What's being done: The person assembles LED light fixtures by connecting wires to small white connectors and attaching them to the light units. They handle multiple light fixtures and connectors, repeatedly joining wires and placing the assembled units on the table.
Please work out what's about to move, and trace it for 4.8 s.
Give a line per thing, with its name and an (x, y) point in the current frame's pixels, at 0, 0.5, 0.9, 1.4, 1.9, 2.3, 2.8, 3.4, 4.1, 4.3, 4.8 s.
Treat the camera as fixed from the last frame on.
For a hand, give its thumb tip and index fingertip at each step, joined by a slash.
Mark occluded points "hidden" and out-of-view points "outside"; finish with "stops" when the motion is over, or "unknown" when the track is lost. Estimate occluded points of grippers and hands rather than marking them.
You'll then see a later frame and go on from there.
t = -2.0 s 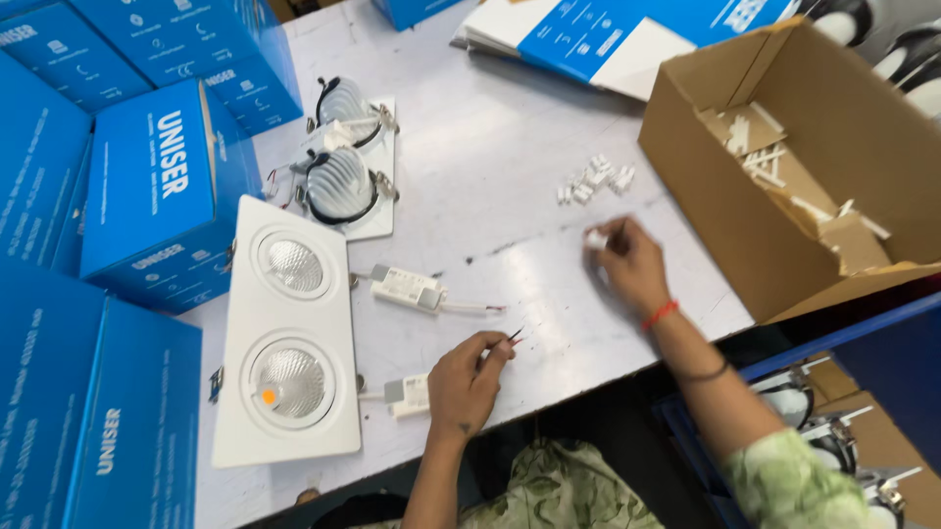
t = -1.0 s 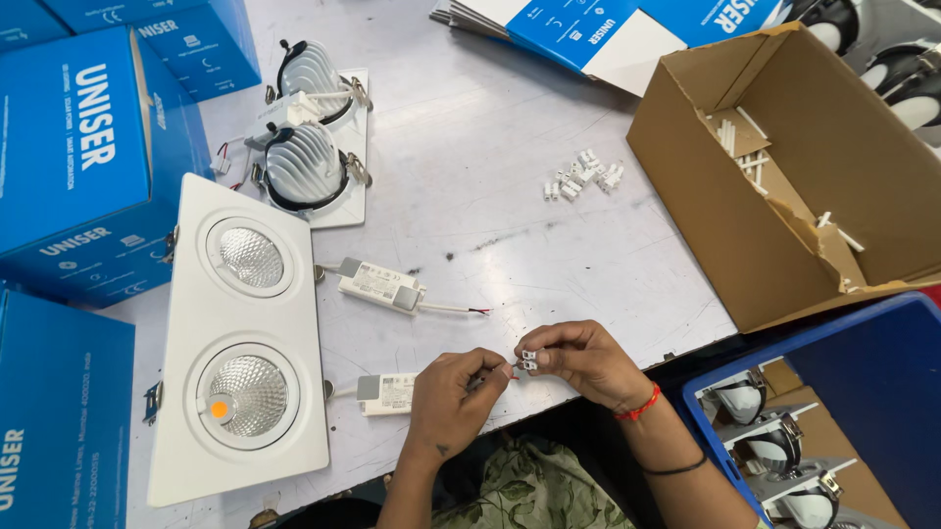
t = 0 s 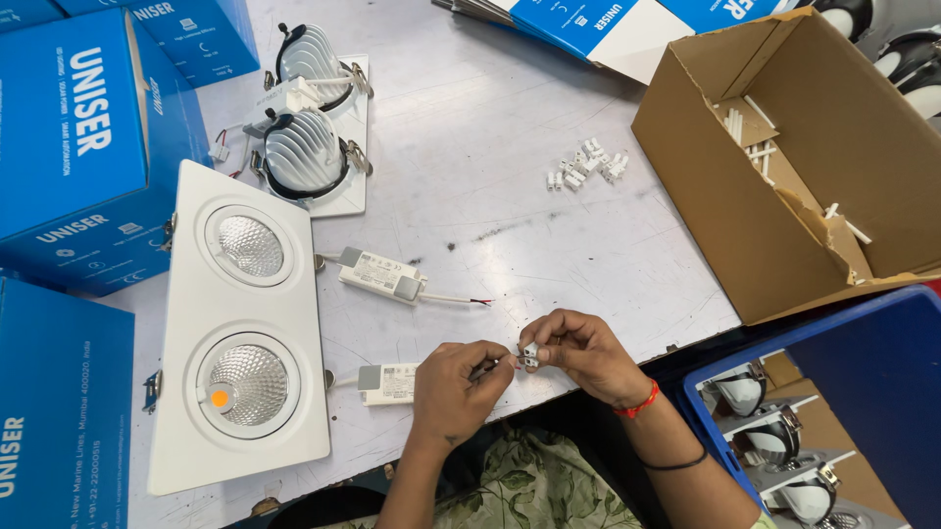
white LED driver with wires: (390, 384) (387, 384) (390, 383) (387, 393) (388, 388) (388, 389) (387, 396) (381, 407) (396, 382) (399, 386) (393, 396)
small white wire connector: (528, 356) (530, 347) (526, 352) (528, 349) (526, 353) (529, 354) (527, 352) (526, 357) (539, 345) (553, 339) (543, 349)
right hand: (540, 351)/(539, 349) (535, 349)/(560, 346) (533, 347)/(560, 347) (539, 346)/(550, 344) (537, 350)/(529, 345) (534, 354)/(560, 346) (538, 350)/(542, 345) (539, 354)/(536, 350) (551, 342)/(549, 337) (566, 334)/(557, 324) (540, 357)/(528, 350)

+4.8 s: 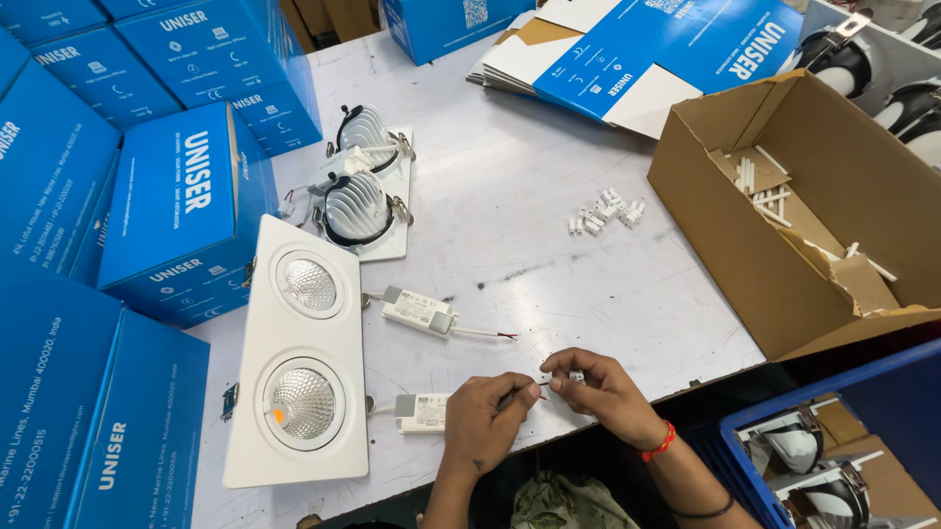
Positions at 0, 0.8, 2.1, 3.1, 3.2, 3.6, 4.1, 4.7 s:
small white wire connector: (560, 378) (559, 376) (584, 398) (558, 390) (558, 388) (555, 388) (558, 384) (578, 389)
right hand: (558, 385)/(547, 380) (549, 378)/(543, 378) (557, 389)/(561, 389) (570, 391)/(559, 380) (570, 389)/(561, 379) (565, 391)/(559, 383) (565, 390)/(575, 385) (561, 395)/(552, 391)

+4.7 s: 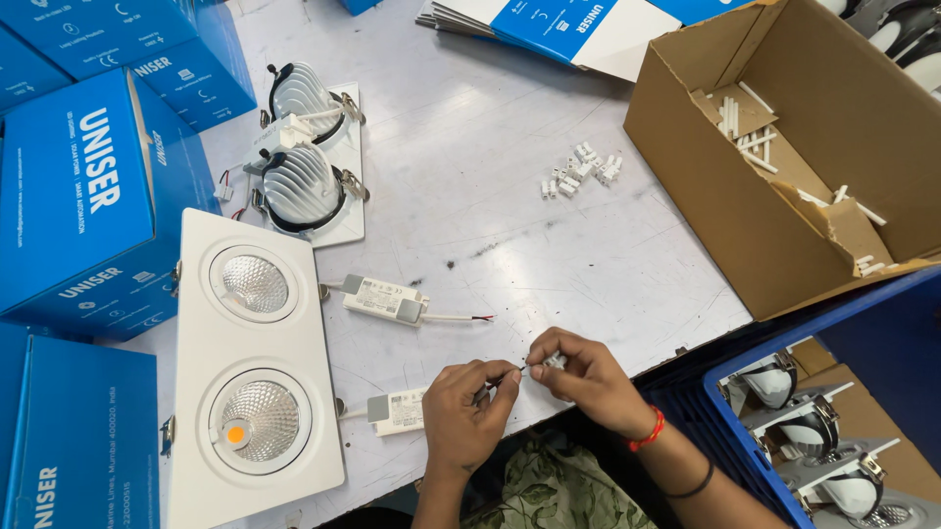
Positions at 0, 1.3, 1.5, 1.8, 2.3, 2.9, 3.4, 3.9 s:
small white wire connector: (554, 363) (529, 373) (530, 374) (534, 376) (530, 365) (539, 372) stops
right hand: (537, 372)/(527, 368) (544, 368)/(529, 359) (541, 371)/(528, 364) (540, 375)/(566, 361) (538, 364)/(532, 357) (547, 376)/(530, 365) (546, 371)/(530, 353) (548, 367)/(533, 352)

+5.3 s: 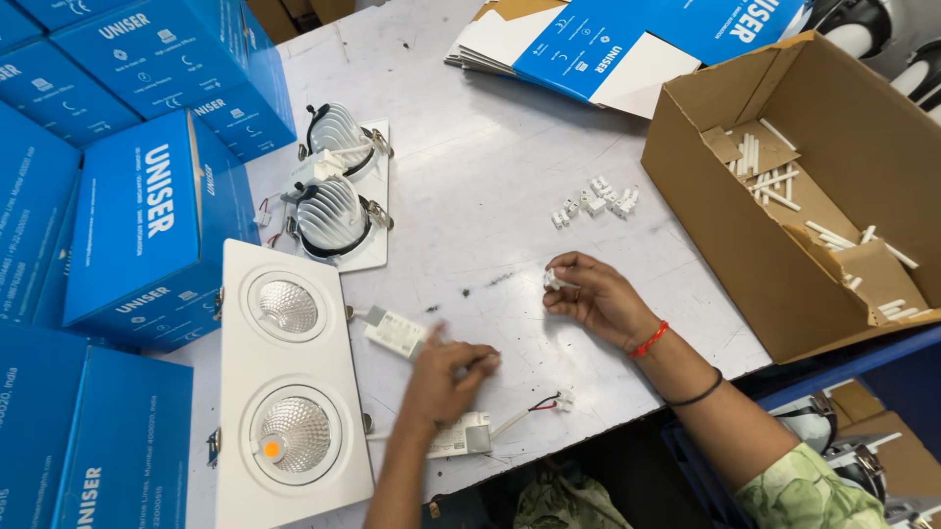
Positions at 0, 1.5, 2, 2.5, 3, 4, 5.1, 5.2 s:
small white wire connector: (554, 279) hidden hidden hidden (525, 321) hidden (518, 324) (517, 331)
left hand: (493, 359)/(497, 357) (423, 346)/(404, 310) (415, 346)/(403, 308) (416, 347)/(403, 306) (476, 365)/(468, 332) (486, 345)/(485, 351) stops
right hand: (561, 271)/(551, 270) (468, 362)/(475, 355) (449, 357)/(465, 351) (441, 355)/(459, 353) (534, 324)/(521, 310) (501, 362)/(506, 359) (522, 326)/(512, 318) (520, 333)/(511, 326)

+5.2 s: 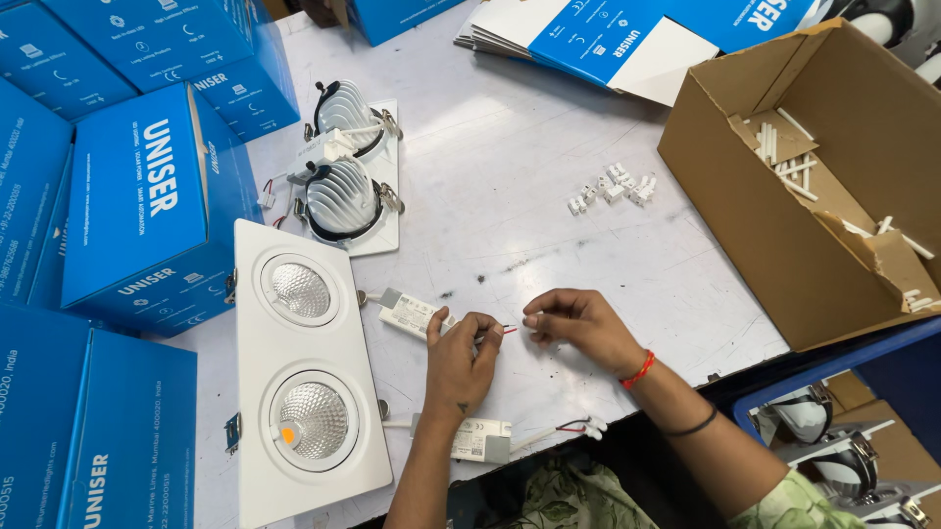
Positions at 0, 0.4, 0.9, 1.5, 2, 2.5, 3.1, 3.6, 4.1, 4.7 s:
left hand: (500, 327)/(496, 333) (498, 325)/(497, 329) (497, 323)/(496, 329) (497, 326)/(495, 329) (501, 328)/(499, 335) (510, 337)/(504, 342) (509, 333)/(508, 329) (515, 347)/(518, 340) stops
right hand: (535, 322)/(525, 315) (517, 362)/(512, 354) (527, 337)/(515, 322) (538, 317)/(526, 305) (530, 324)/(523, 319) (529, 330)/(539, 325) (529, 331)/(515, 318) (532, 327)/(517, 323) stops

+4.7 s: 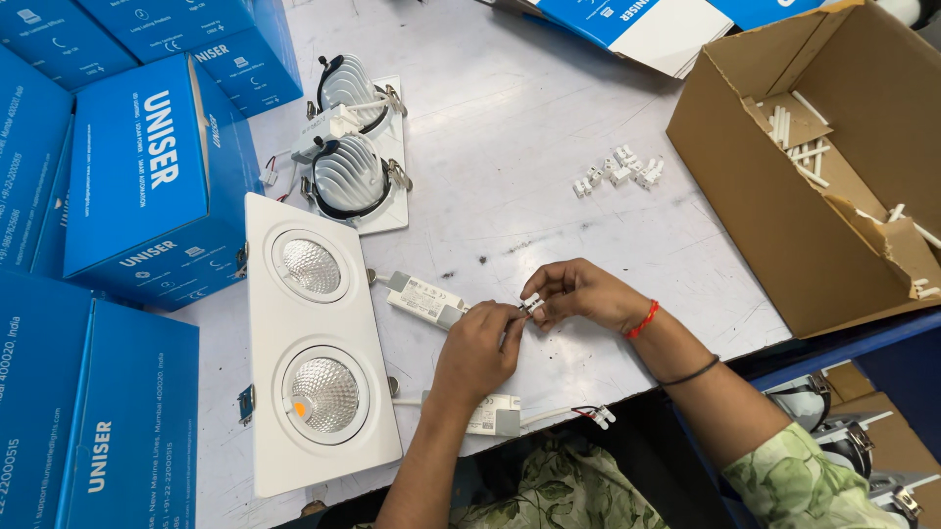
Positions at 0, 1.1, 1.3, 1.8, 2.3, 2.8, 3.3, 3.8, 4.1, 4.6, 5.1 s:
white twin downlight fixture: (316, 332) (280, 338) (276, 327) (280, 327) (307, 346) (394, 372) (420, 373) (428, 374) (429, 368) (404, 391) (404, 363)
white LED driver with wires: (479, 414) (433, 412) (406, 384) (426, 373) (477, 317) (486, 314) (406, 351) (403, 369) (413, 364) (377, 358) (381, 343)
white LED driver with wires: (426, 301) (405, 300) (407, 293) (423, 318) (456, 275) (496, 283) (395, 325) (407, 340) (401, 344) (369, 343) (376, 326)
left hand: (521, 321)/(517, 316) (374, 329)/(278, 280) (364, 350)/(290, 272) (368, 353)/(300, 263) (349, 323)/(272, 281) (367, 363)/(360, 321) (367, 371)/(400, 330) (337, 366)/(383, 362) (357, 356)/(377, 362) (415, 460)/(321, 401) (471, 429)/(375, 420)
right hand: (542, 310)/(525, 300) (468, 448)/(470, 397) (437, 403)/(428, 349) (450, 398)/(439, 343) (506, 347)/(486, 295) (514, 344)/(477, 283) (428, 383)/(409, 326) (443, 390)/(406, 362) (441, 386)/(400, 344) (426, 382)/(387, 380) (486, 354)/(457, 338)

